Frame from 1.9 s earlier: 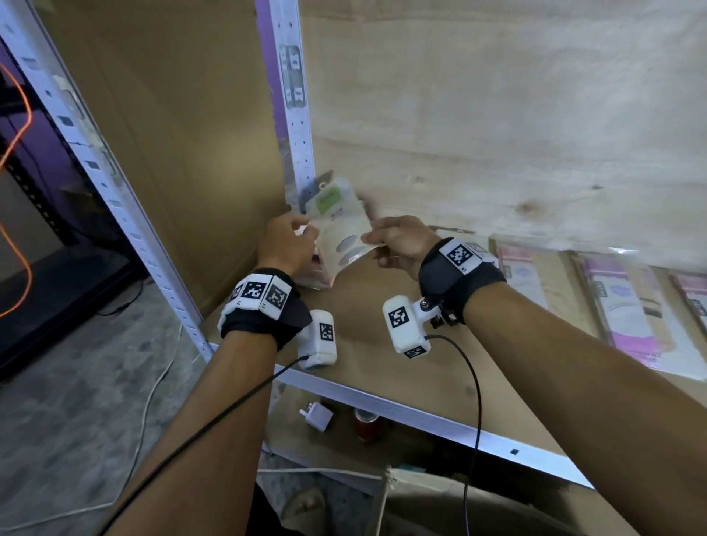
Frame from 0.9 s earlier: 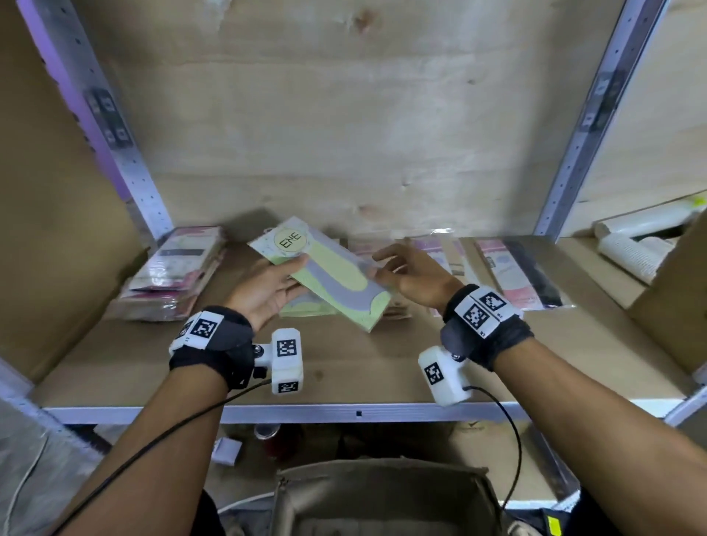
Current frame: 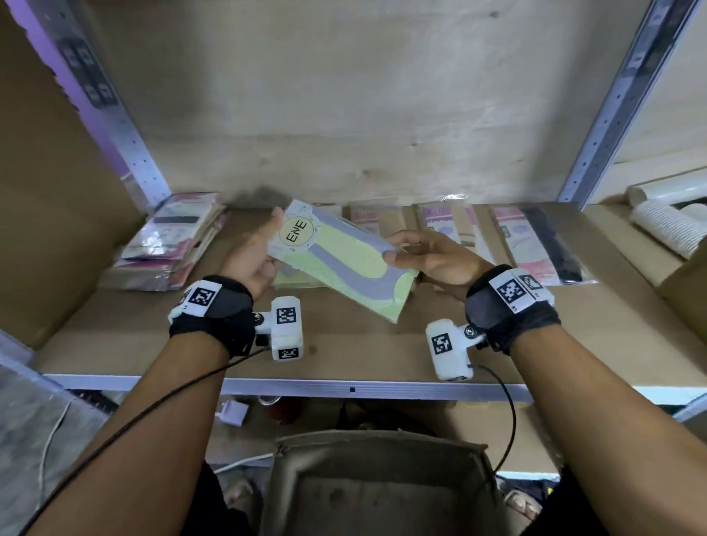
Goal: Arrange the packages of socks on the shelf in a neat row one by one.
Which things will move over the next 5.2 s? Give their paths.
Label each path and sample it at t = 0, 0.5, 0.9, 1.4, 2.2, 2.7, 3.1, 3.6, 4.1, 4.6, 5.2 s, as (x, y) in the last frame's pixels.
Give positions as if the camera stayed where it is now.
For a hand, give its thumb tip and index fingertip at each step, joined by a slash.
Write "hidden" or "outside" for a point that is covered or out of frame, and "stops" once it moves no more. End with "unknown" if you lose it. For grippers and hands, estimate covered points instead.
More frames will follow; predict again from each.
green and lilac sock package: (342, 260) (344, 218) (307, 217) (303, 230) (309, 242) (307, 244) (304, 256) stops
pink package of black stockings: (171, 227) (171, 227) (171, 227) (171, 227) (171, 227) (171, 227) (170, 225) (170, 227) (193, 220) (214, 225) (320, 265)
left hand: (281, 210)/(300, 221) (334, 255)/(333, 248) (287, 247)/(279, 243) (282, 266)/(277, 257) (282, 271)/(281, 261) (264, 248)/(258, 245) (135, 238)/(128, 231) (133, 250)/(136, 256) (159, 226)/(167, 231) (204, 208)/(222, 219) (292, 239)/(302, 239)
right hand: (385, 257)/(383, 248) (363, 240)/(377, 233) (322, 246)/(335, 245) (309, 261)/(330, 246) (311, 275)/(331, 252) (313, 252)/(332, 237) (238, 230)/(241, 231) (181, 247)/(191, 242) (223, 233)/(224, 227) (280, 276)/(270, 247) (365, 271)/(358, 264)

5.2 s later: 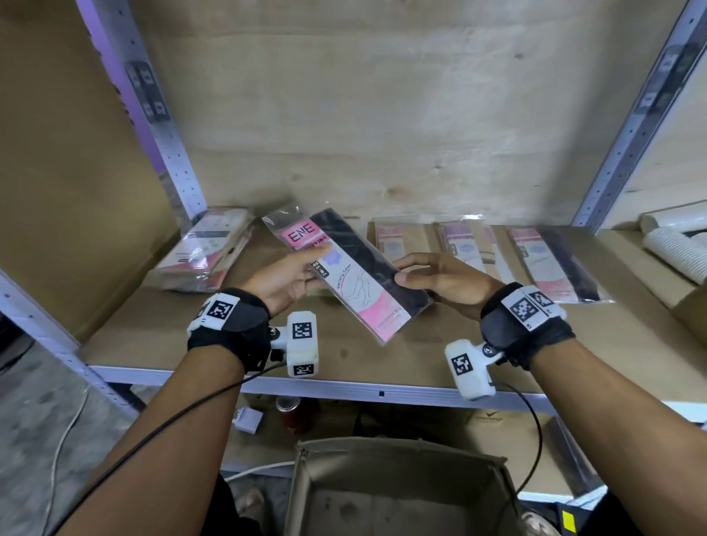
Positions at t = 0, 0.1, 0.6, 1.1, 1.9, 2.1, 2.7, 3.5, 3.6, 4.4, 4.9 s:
pink package of black stockings: (353, 274) (368, 277) (391, 284) (403, 282) (519, 228) (538, 231) (555, 259) stops
left hand: (330, 249)/(337, 249) (320, 239)/(327, 238) (322, 228)/(326, 245) (333, 229)/(335, 255) (523, 261)/(514, 252) (545, 265)/(530, 257) (557, 283)/(535, 271) (488, 229)/(473, 237) (453, 229)/(449, 235) (176, 227)/(178, 226) (184, 246)/(188, 251)
right hand: (397, 281)/(389, 275) (407, 279)/(398, 274) (439, 280)/(427, 275) (455, 285)/(443, 275) (557, 259)/(553, 250) (576, 263)/(587, 255) (594, 283)/(594, 286) (587, 257)/(580, 252) (546, 255)/(539, 252) (255, 239)/(247, 236) (214, 266)/(223, 262)

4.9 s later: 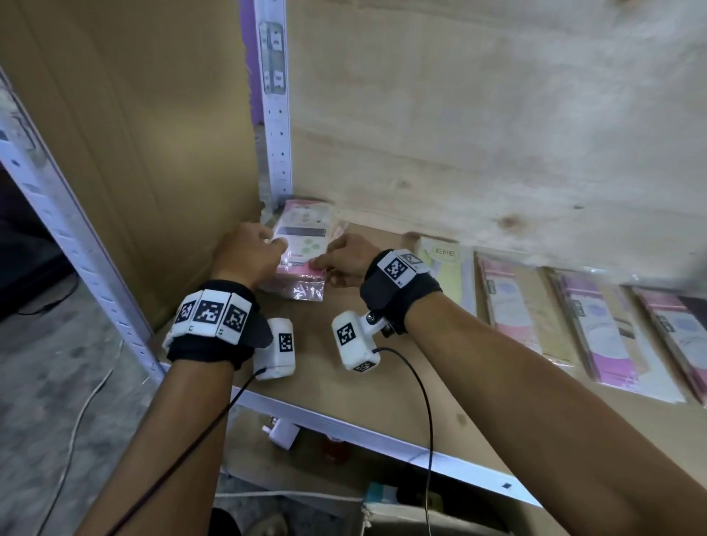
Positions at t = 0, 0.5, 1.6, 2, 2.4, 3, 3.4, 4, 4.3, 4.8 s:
pink package of beige stockings: (302, 236) (355, 246) (515, 297) (540, 311) (530, 321) (524, 247) (556, 258) (529, 317) (548, 356) (553, 344)
left hand: (282, 240)/(282, 246) (333, 234)/(330, 252) (517, 284)/(519, 280) (485, 262)/(490, 276) (464, 293)/(464, 293) (473, 270)/(468, 270) (537, 318)/(523, 303) (482, 247)/(469, 251) (498, 271)/(480, 278) (475, 273)/(477, 291)
right hand: (310, 270)/(320, 268) (393, 263)/(382, 260) (610, 334)/(599, 319) (652, 345)/(636, 307) (646, 339)/(631, 313) outside/(642, 294) (577, 328)/(565, 315) (612, 379)/(584, 359) (670, 406)/(623, 388) (660, 377)/(675, 372)

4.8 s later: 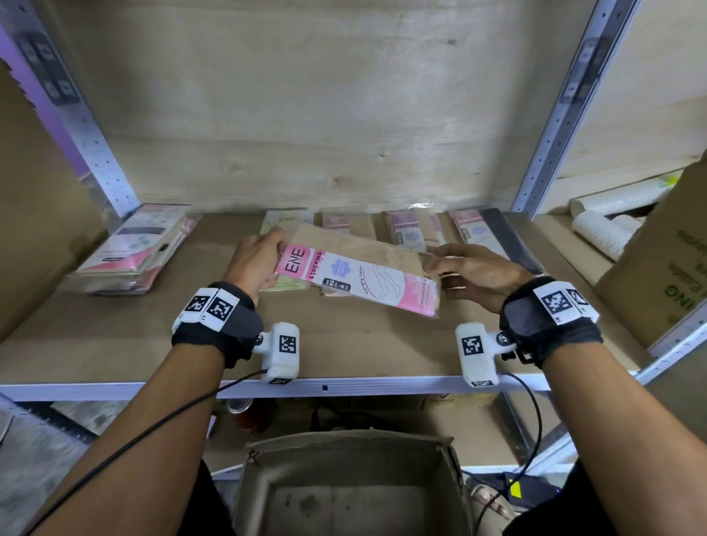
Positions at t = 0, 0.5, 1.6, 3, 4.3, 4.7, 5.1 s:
pink package of beige stockings: (359, 271) (352, 288) (345, 221) (337, 238) stops
pink package of beige stockings: (136, 239) (136, 239) (136, 239) (136, 239) (133, 238) (174, 223) (231, 225)
left hand: (279, 229)/(289, 244) (288, 240)/(304, 250) (337, 268)/(332, 259) (314, 242)/(294, 237) (104, 259)/(108, 268) (154, 208)/(165, 236) (231, 197)/(254, 225)
right hand: (424, 273)/(425, 265) (416, 290)/(409, 291) (366, 261)/(376, 248) (364, 241)/(380, 227) (162, 261)/(167, 255) (212, 242)/(208, 236) (291, 255)/(280, 234)

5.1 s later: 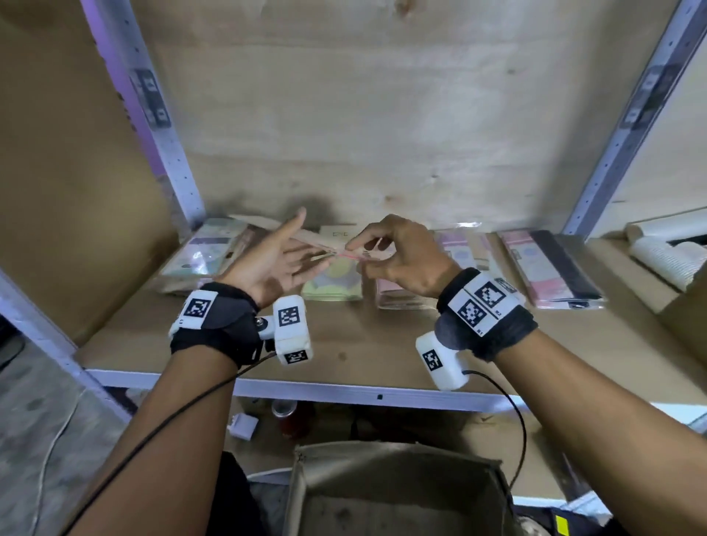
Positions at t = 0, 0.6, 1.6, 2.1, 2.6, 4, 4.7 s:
pink package of beige stockings: (309, 238) (394, 263) (407, 274) (409, 260) (394, 293) (403, 242) (404, 261)
left hand: (307, 213)/(320, 238) (379, 247)/(379, 252) (353, 261)/(350, 266) (381, 292)/(385, 265) (329, 233)/(325, 237) (387, 266)/(391, 257) (389, 277)/(376, 265)
right hand: (358, 268)/(348, 248) (458, 271)/(453, 259) (485, 243)/(472, 252) (434, 273)/(430, 265) (439, 289)/(418, 281) (425, 262)/(429, 253) (422, 280)/(431, 268)

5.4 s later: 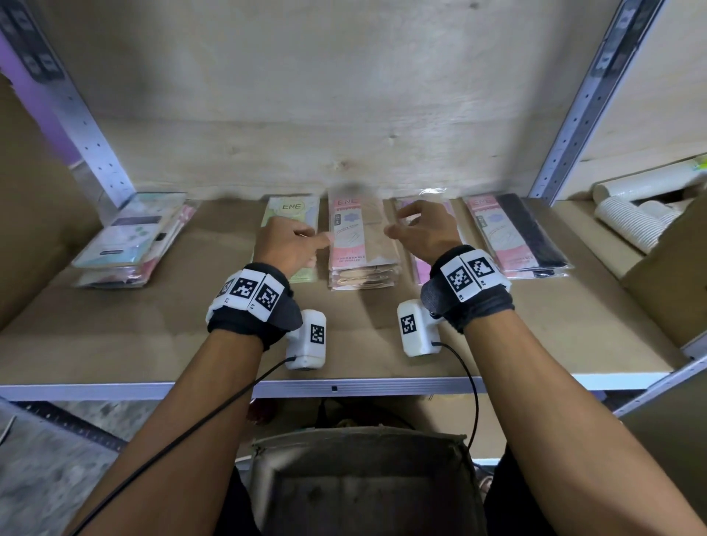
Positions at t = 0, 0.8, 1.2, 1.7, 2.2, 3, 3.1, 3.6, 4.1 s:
blue package of fishnet stockings: (131, 229) (131, 229) (127, 226) (142, 240) (197, 197) (354, 231) (363, 234) (382, 277) (360, 279)
left hand: (332, 235)/(324, 240) (111, 232)/(112, 232) (108, 245)/(108, 255) (101, 279)/(112, 261) (168, 213)/(165, 215) (330, 208)/(327, 212) (321, 197)/(320, 201) (307, 206)/(311, 224) (286, 214)/(294, 237)
right hand: (387, 227)/(398, 215) (206, 232)/(202, 234) (137, 244)/(155, 248) (172, 252)/(176, 245) (253, 183)/(245, 189) (381, 254)/(385, 237) (396, 256)/(399, 238) (423, 275)/(416, 266) (417, 282)/(395, 266)

